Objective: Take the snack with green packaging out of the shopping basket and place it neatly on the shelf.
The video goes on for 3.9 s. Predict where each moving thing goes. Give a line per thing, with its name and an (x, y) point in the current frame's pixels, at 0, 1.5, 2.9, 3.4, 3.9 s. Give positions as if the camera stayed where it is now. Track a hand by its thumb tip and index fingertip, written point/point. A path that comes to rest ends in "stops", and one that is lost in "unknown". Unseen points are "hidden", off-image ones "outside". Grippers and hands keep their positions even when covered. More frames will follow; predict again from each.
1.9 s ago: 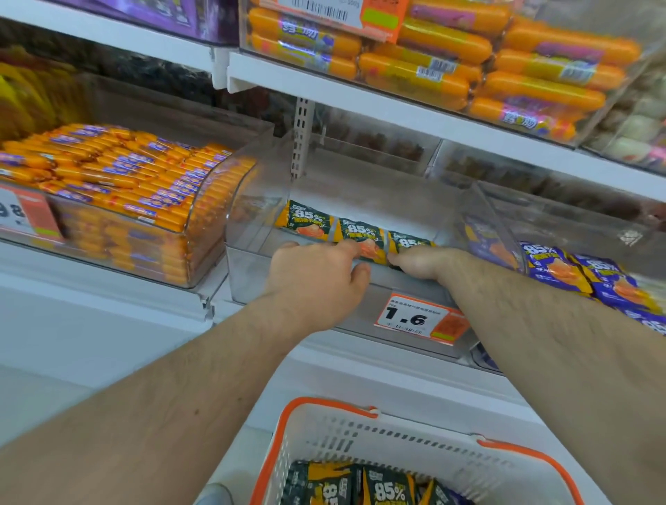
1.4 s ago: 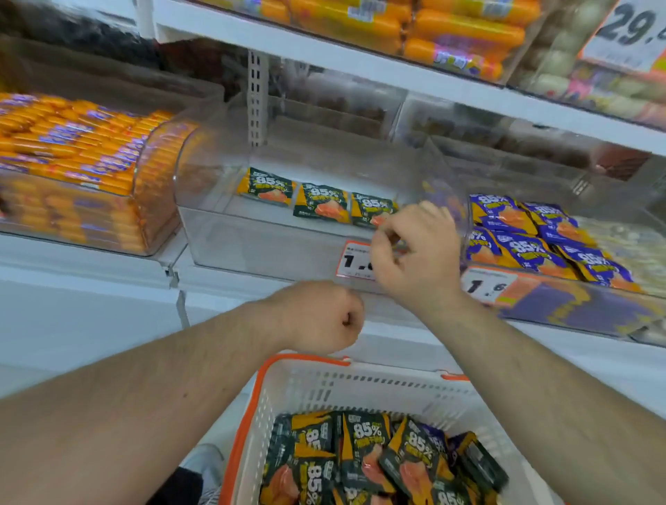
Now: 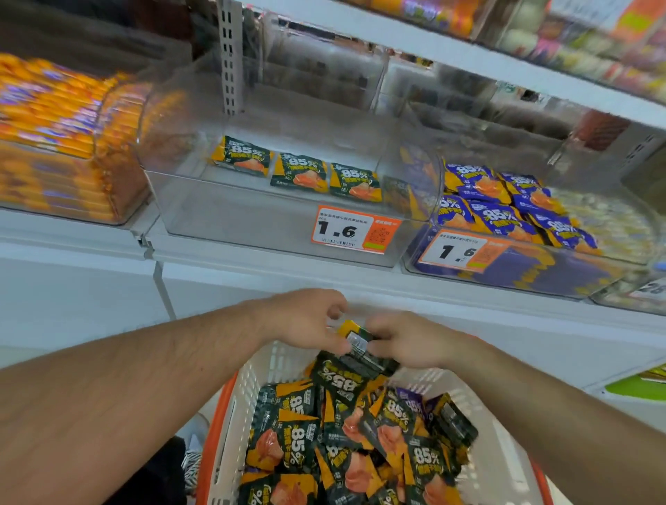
green snack packet: (364, 347) (348, 278) (228, 215) (238, 220) (239, 218)
left hand: (350, 347)/(350, 314) (314, 225)/(319, 229) (190, 169)/(215, 148) (190, 160)/(215, 150) (201, 154)/(227, 147)
right hand: (367, 346)/(370, 354) (381, 277)/(382, 252) (233, 202)/(237, 199) (215, 203)/(240, 198) (237, 188)/(238, 184)

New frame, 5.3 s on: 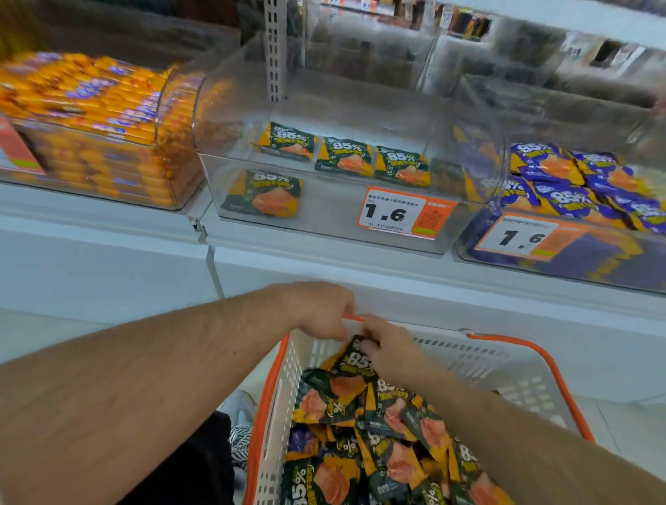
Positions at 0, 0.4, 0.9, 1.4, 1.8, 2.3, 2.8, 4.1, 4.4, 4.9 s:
green snack packet: (349, 370) (363, 283) (385, 89) (335, 206) stops
green snack packet: hidden (383, 393) (383, 393) (383, 393) (383, 393) (383, 393) (383, 393) (378, 379) (367, 300) (354, 252)
left hand: (350, 332)/(350, 313) (362, 259)/(364, 256) (302, 119)/(306, 116) (278, 147)/(290, 156) (278, 147)/(290, 161) (281, 146)/(295, 160) (368, 302)/(373, 309) (335, 310)/(331, 295) (333, 269)/(329, 263) (342, 202)/(351, 193)
right hand: (363, 338)/(356, 333) (391, 238)/(405, 218) (400, 94)/(415, 68) (339, 191)/(350, 193) (338, 204)/(347, 204) (335, 192)/(334, 191) (393, 231)/(382, 231) (394, 343)/(387, 338) (409, 287)/(419, 282) (373, 280)/(381, 250)

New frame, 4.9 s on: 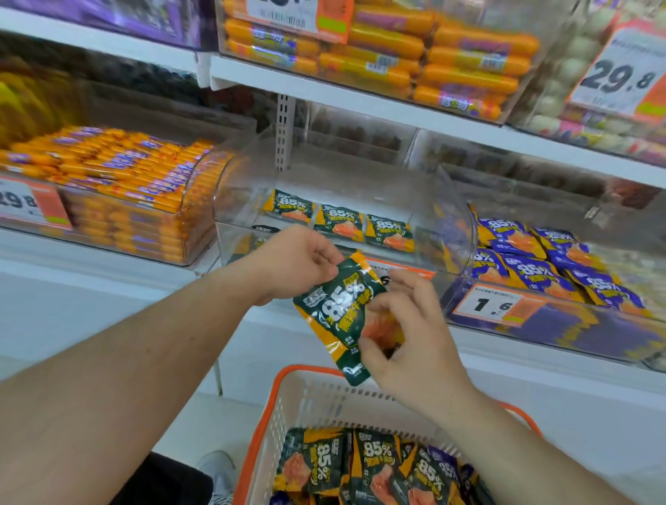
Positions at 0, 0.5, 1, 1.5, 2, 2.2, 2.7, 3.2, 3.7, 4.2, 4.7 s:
green snack packet: (346, 315) (377, 198) (393, 291) (394, 296) (395, 301) (393, 302) (395, 293) stops
green snack packet: (375, 466) (375, 466) (375, 466) (375, 466) (375, 466) (375, 466) (375, 466) (372, 457) (344, 401) (353, 267) (320, 183)
left hand: (336, 268)/(344, 261) (322, 205)/(326, 215) (327, 241)/(331, 247) (326, 244)/(330, 254) (330, 239)/(333, 245) (329, 243)/(333, 241) (334, 393)/(318, 402) (330, 394)/(315, 402) (342, 356)/(336, 329) (336, 223)/(337, 226) (282, 209)/(292, 200)
right hand: (361, 339)/(369, 313) (357, 231)/(389, 199) (365, 258)/(390, 239) unknown

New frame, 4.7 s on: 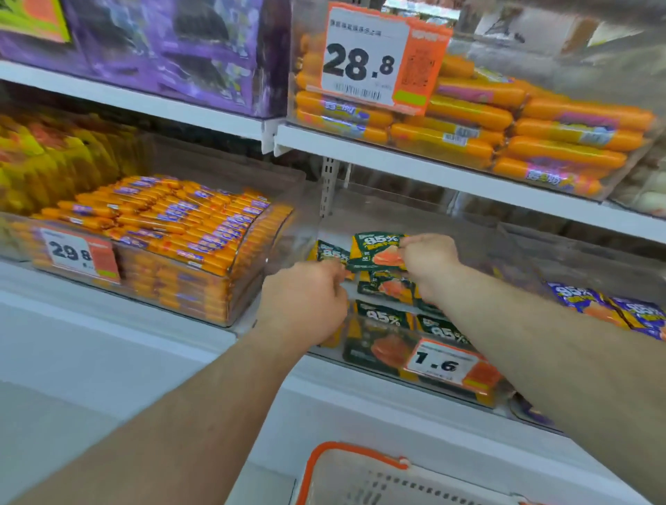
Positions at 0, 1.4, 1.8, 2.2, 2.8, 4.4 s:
green snack packet: (379, 250) (336, 255) (331, 257) stops
green snack packet: outside outside outside outside outside (390, 276)
left hand: (335, 275)/(345, 264) (352, 276)/(356, 265) (419, 368)/(415, 364) (381, 502)/outside (381, 492)/(380, 495) (349, 276)/(345, 284)
right hand: (403, 237)/(402, 233) (347, 250)/(359, 251) (455, 314)/(450, 322) outside outside (408, 267)/(409, 269)

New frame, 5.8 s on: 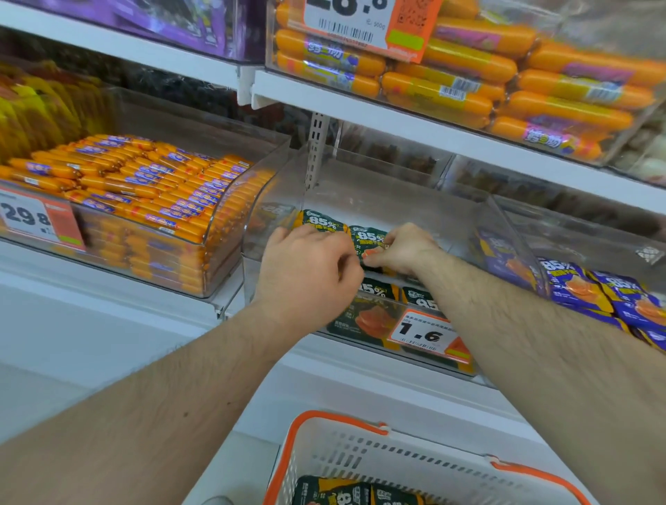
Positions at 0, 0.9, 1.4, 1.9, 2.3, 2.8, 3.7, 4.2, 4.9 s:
green snack packet: hidden outside outside (398, 417) (467, 288) (423, 267) (417, 262) (424, 259) (424, 259)
left hand: (350, 251)/(345, 265) (382, 467)/(379, 477) (378, 457)/(377, 463) (380, 403)/(380, 406) (391, 236)/(363, 275) (384, 263)/(385, 265) (398, 272)/(395, 289) (378, 457)/(352, 457) (373, 482)/(366, 469)
right hand: (362, 260)/(385, 258) outside outside (421, 397)/(408, 402) (488, 309)/(480, 297) (447, 262)/(436, 253) (423, 261)/(422, 253) (454, 397)/(444, 401) outside

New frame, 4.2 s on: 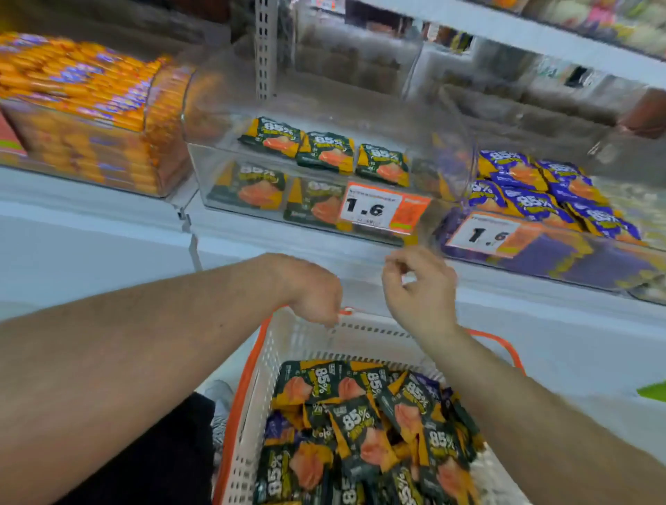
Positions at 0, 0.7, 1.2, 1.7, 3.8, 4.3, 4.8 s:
green snack packet: (362, 435) (354, 423) (359, 330) (352, 247) hidden hidden hidden
left hand: (335, 315)/(311, 315) (332, 337)/(329, 333) (337, 308)/(323, 299) (345, 198)/(330, 222) (238, 99)/(256, 139) (243, 107)/(262, 137) (275, 123)/(259, 155)
right hand: (395, 259)/(388, 265) (342, 437)/(383, 393) (371, 331)/(365, 328) (373, 249)/(386, 224) unknown

